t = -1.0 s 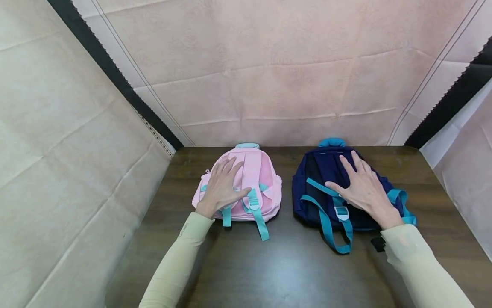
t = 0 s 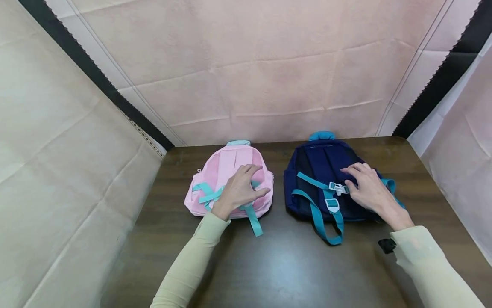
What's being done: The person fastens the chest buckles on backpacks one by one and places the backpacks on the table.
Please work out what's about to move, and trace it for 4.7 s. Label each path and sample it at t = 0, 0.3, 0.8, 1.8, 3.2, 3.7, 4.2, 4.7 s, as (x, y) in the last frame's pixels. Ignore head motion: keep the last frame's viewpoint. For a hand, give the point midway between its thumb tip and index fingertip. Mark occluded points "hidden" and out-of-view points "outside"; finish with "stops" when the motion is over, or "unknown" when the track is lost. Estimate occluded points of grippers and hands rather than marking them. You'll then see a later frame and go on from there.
left hand: (264, 179) (274, 183) (290, 189) (322, 187) (333, 187) stops
right hand: (342, 176) (346, 182) (344, 188) (341, 190) (340, 190) (341, 190) (344, 189) (346, 186)

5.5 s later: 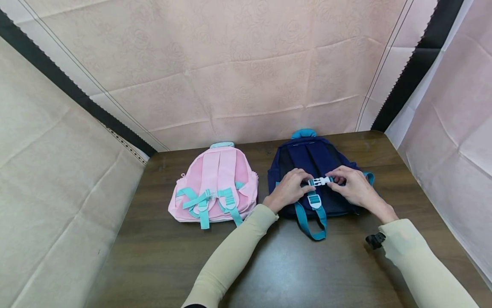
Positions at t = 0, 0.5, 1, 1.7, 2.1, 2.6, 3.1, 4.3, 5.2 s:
left hand: (312, 184) (312, 184) (312, 183) (314, 183) (314, 183) (314, 183) (314, 184) (312, 183) (285, 181)
right hand: (326, 181) (326, 181) (326, 181) (325, 182) (324, 182) (323, 183) (323, 183) (323, 185) (297, 184)

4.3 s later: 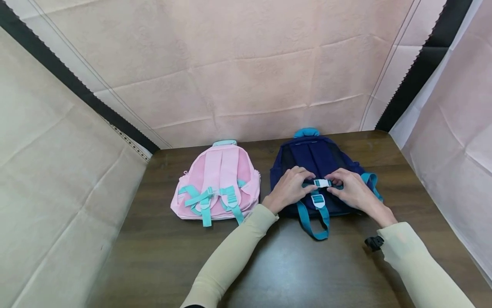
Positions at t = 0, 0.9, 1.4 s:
left hand: (314, 183) (287, 180) (260, 178)
right hand: (326, 185) (300, 184) (275, 181)

